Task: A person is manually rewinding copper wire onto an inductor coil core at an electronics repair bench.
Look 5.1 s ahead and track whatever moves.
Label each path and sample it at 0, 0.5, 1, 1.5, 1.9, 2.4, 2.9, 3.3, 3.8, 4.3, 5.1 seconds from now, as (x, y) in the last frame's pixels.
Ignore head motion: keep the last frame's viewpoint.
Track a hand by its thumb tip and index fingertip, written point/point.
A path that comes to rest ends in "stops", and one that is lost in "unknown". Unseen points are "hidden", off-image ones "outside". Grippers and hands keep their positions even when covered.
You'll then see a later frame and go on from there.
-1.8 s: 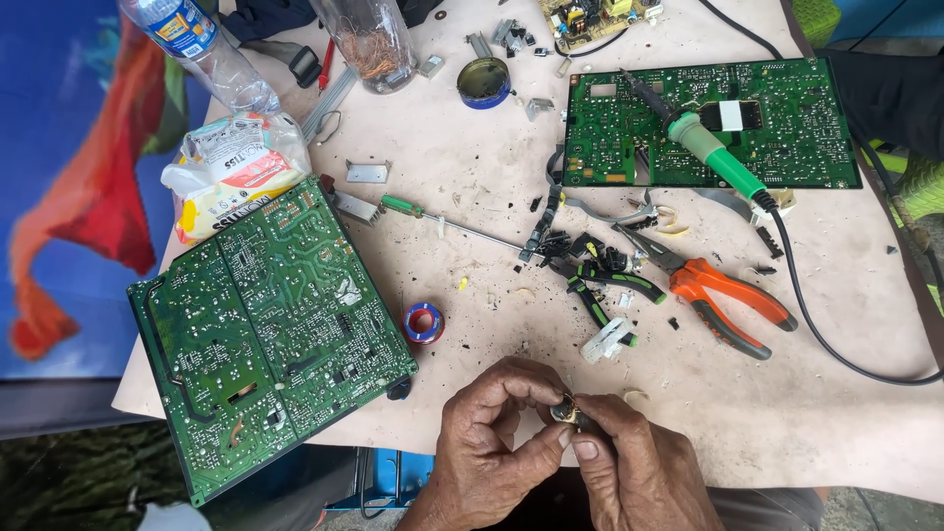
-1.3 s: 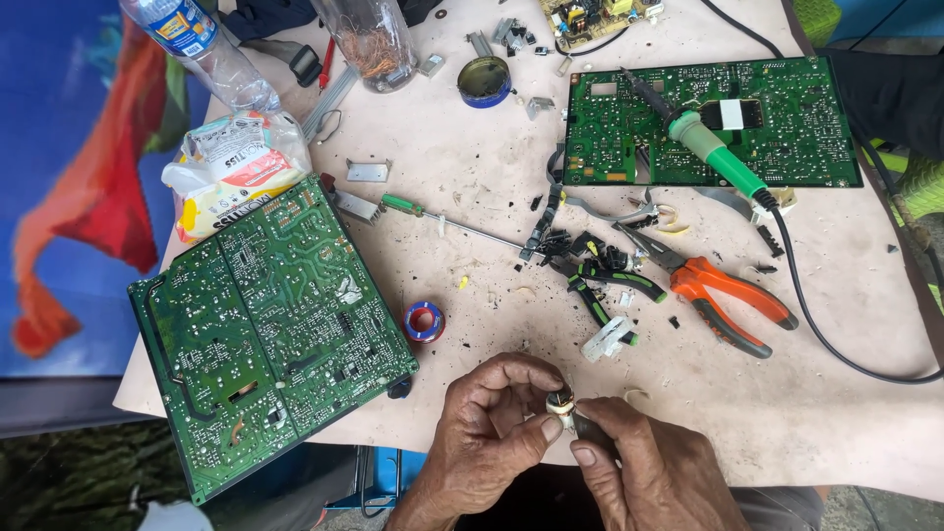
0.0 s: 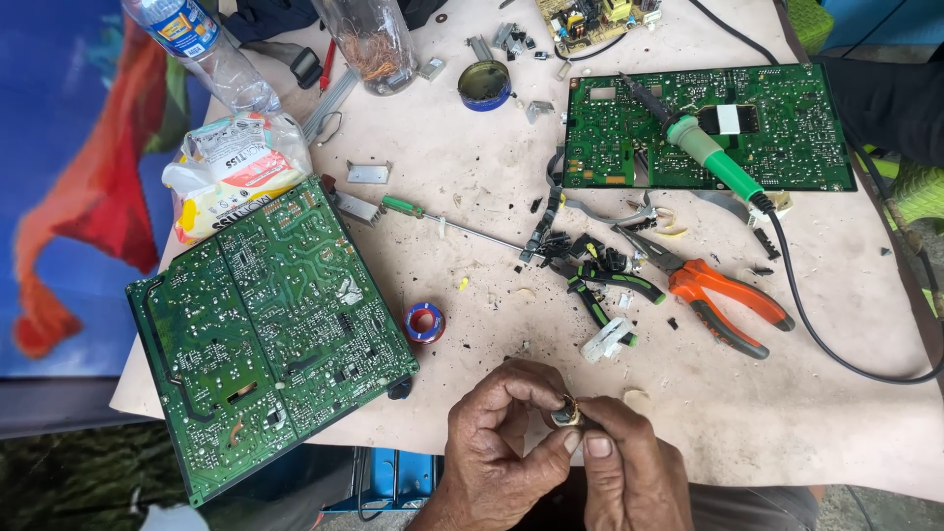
small inductor coil core with white tape: (565, 414) (559, 424) (557, 408) (561, 414) (560, 414) (557, 408) (559, 393) (551, 386) (572, 414) (556, 410) (552, 398)
grey utility knife blade: hidden hidden hidden hidden hidden hidden (617, 395) (630, 414) (638, 401) (645, 391) (617, 371)
left hand: (576, 424)/(560, 410) (564, 441)/(548, 415) (551, 422)/(550, 388) (563, 426)/(562, 399) (556, 426)/(566, 399) (565, 425)/(571, 395) (558, 416)/(556, 372) (564, 398)/(544, 362) (572, 414)/(575, 396) (563, 418)/(568, 400) (557, 414)/(558, 378)
right hand: (596, 434)/(582, 403) (602, 442)/(574, 422) (617, 452)/(604, 411) (603, 440)/(583, 408) (614, 424)/(594, 399) (619, 416)/(605, 392) (628, 410)/(627, 376) (602, 420)/(606, 388) (599, 423)/(605, 397) (639, 407)/(652, 364) (592, 405)/(572, 394)

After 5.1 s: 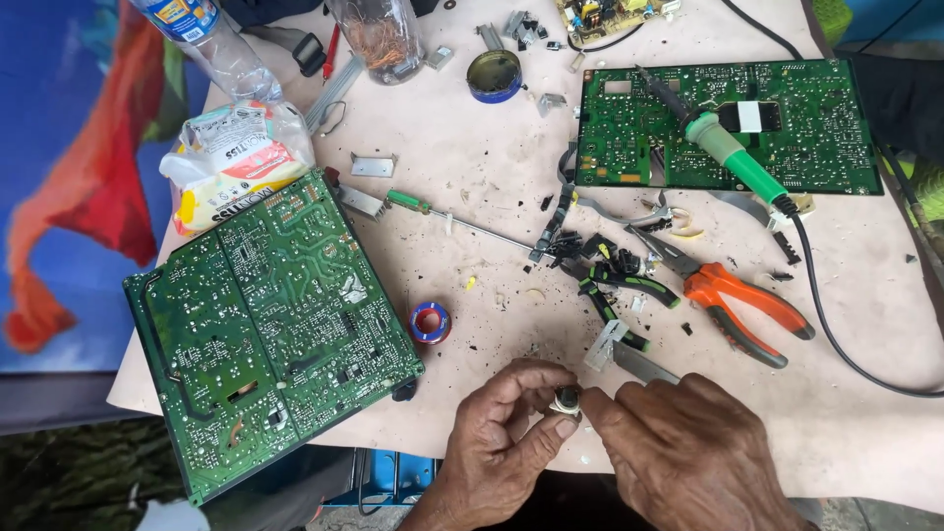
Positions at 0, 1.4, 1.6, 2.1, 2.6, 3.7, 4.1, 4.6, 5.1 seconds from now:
small inductor coil core with white tape: (566, 401) (577, 397) (578, 427) (586, 405) (576, 409) (579, 419) (556, 398) (551, 392) (561, 404)
thin copper wire: hidden (617, 420) (627, 418) (653, 412) (643, 432) (703, 427) (680, 424) hidden hidden
left hand: (571, 417)/(572, 380) (586, 414)/(596, 388) (574, 434)/(608, 412) (591, 420)/(607, 398) (613, 433)/(599, 412) (586, 440)/(591, 402) (583, 425)/(566, 393) (567, 407)/(573, 382) (576, 423)/(562, 382)
right hand: (607, 409)/(586, 397) (664, 414)/(638, 412) (719, 389)/(706, 388) (770, 409)/(751, 400) (784, 456)/(765, 443) (918, 399)/(929, 412) (894, 421)/(881, 451) (908, 436)/(825, 387) (597, 438)/(591, 397)

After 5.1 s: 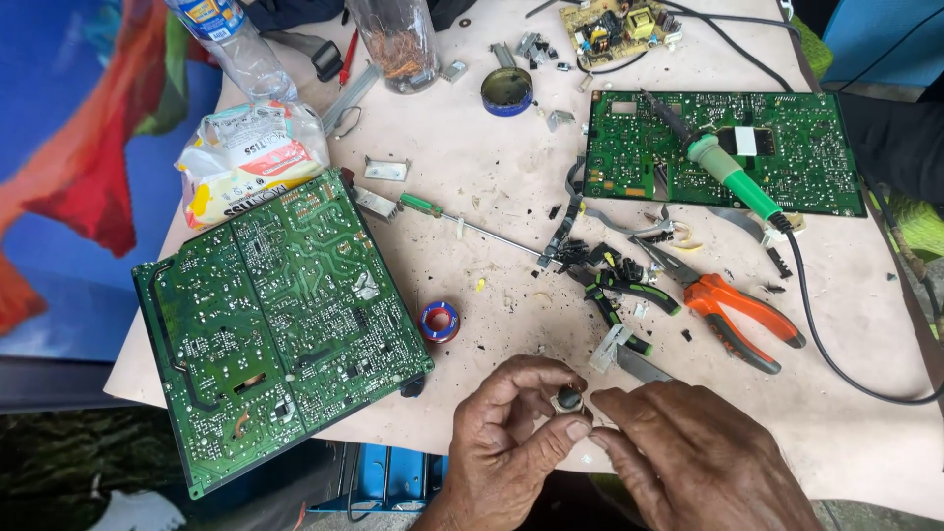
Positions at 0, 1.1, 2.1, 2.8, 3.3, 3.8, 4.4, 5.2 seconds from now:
small inductor coil core with white tape: (569, 401) (566, 405) (559, 392) (566, 383) (572, 417) (567, 417) (581, 421) (568, 405)
thin copper wire: hidden (616, 410) (643, 402) (634, 404) (612, 412) (591, 420) (624, 417) (615, 413)
left hand: (584, 420)/(571, 380) (583, 439)/(574, 393) (591, 418)/(569, 378) (586, 396)/(585, 369) (590, 414)/(606, 399) (587, 428)/(571, 404) (589, 453)/(588, 401) (589, 422)/(584, 395)
right hand: (603, 436)/(597, 396) (649, 419)/(640, 416) (729, 402)/(722, 400) (739, 423)/(729, 385) (604, 422)/(583, 371) (607, 425)/(602, 416) (655, 416)/(657, 425) (648, 407)/(664, 404)

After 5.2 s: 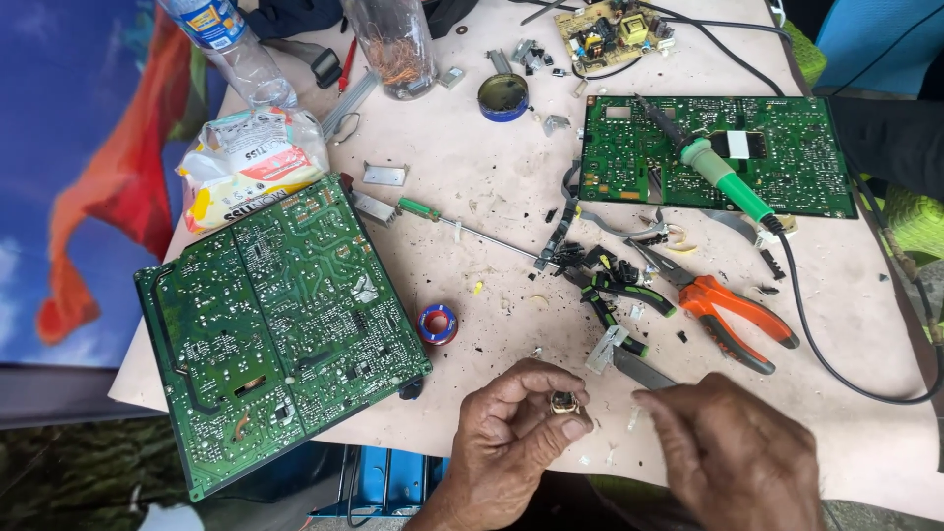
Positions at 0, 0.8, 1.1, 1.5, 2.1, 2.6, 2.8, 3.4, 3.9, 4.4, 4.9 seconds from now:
small inductor coil core with white tape: (563, 404) (557, 388) (574, 401) (561, 393) (553, 434) (548, 404) (544, 402) (562, 412) (565, 406) (547, 391) (563, 413)
thin copper wire: (611, 412) (624, 383) (652, 383) (621, 389) (575, 397) (589, 426) (599, 399) (618, 400) (635, 408) (631, 406) (672, 380)
left hand: (584, 421)/(580, 394) (560, 409)/(564, 372) (563, 412)/(578, 383) (580, 397)/(583, 380) (578, 441)/(578, 427) (566, 419)/(557, 381) (566, 419)/(554, 388) (584, 443)/(567, 399) (585, 454)/(566, 390) (572, 410)/(556, 376) (560, 426)/(569, 398)
right hand: (643, 406)/(659, 403) (689, 385)/(703, 392) (725, 359)/(750, 376) (731, 387)/(720, 373) (599, 427)/(580, 402) (616, 431)/(595, 397) (592, 444)/(581, 414) (627, 419)/(624, 415) (669, 404)/(664, 408) (681, 409)/(675, 415) (734, 360)/(728, 359)

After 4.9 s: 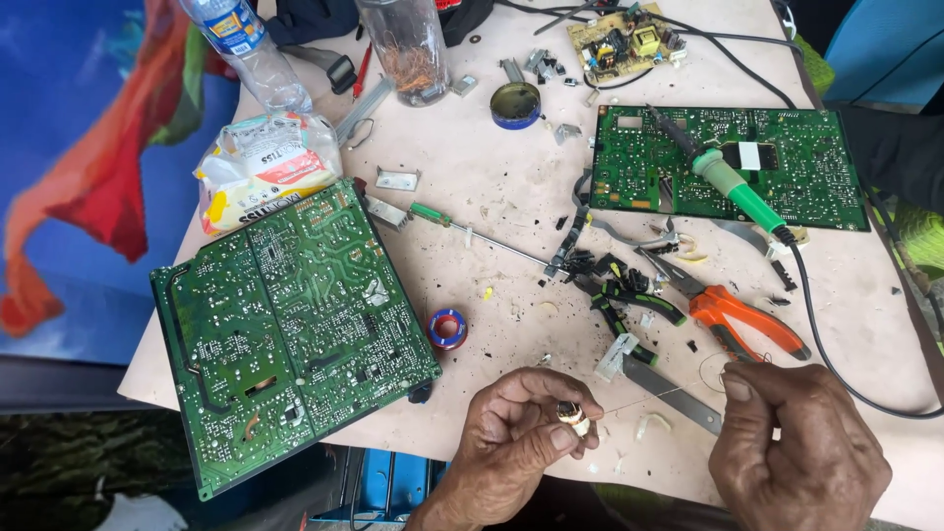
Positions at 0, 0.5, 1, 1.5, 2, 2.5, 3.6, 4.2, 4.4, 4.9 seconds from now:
small inductor coil core with white tape: (572, 417) (569, 404) (596, 417) (581, 434) (585, 417) (598, 410) (591, 391) (566, 384) (567, 390) (560, 388)
thin copper wire: (681, 386) (672, 395) (684, 379) (628, 412) (637, 417) (650, 415) (647, 420) (662, 408) (664, 397) (670, 396)
left hand: (569, 430)/(578, 403) (578, 419)/(575, 389) (603, 424)/(613, 404) (591, 453)/(589, 418) (591, 446)/(592, 392) (602, 425)/(605, 394) (608, 405)/(603, 378) (593, 403)/(568, 368) (585, 407)/(579, 376) (582, 407)/(568, 365)
right hand: (744, 368)/(737, 367) (768, 385)/(749, 392) (751, 413)/(737, 394) (627, 451)/(615, 427) (653, 418)/(653, 418) (672, 409)/(671, 412) (672, 431)/(676, 425) (708, 407)/(702, 409) (765, 382)/(713, 394) (761, 390)/(751, 396)

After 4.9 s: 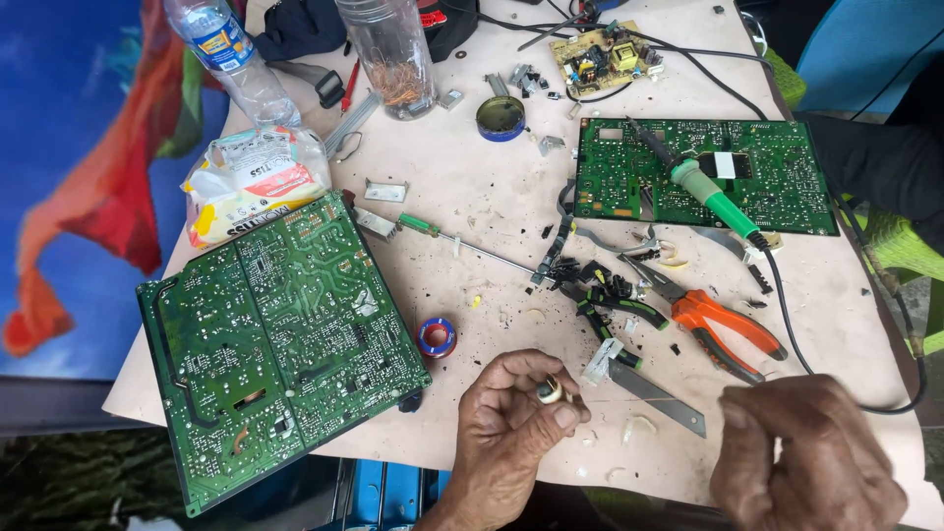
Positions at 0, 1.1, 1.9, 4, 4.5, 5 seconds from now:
small inductor coil core with white tape: (550, 392) (556, 384) (540, 395) (514, 349) (527, 365) hidden
thin copper wire: (656, 398) (704, 389) (830, 375) (791, 463) (687, 395) (659, 383)
left hand: (572, 411)/(559, 370) (577, 404)/(559, 375) (548, 399)/(552, 378) (515, 336)/(508, 327) (524, 358)/(527, 343) (585, 412)/(599, 387)
right hand: (743, 390)/(734, 396) (811, 389)/(801, 391) (861, 401)/(867, 393) (838, 504)/(811, 489) (741, 410)/(741, 379) (705, 393)/(705, 386)

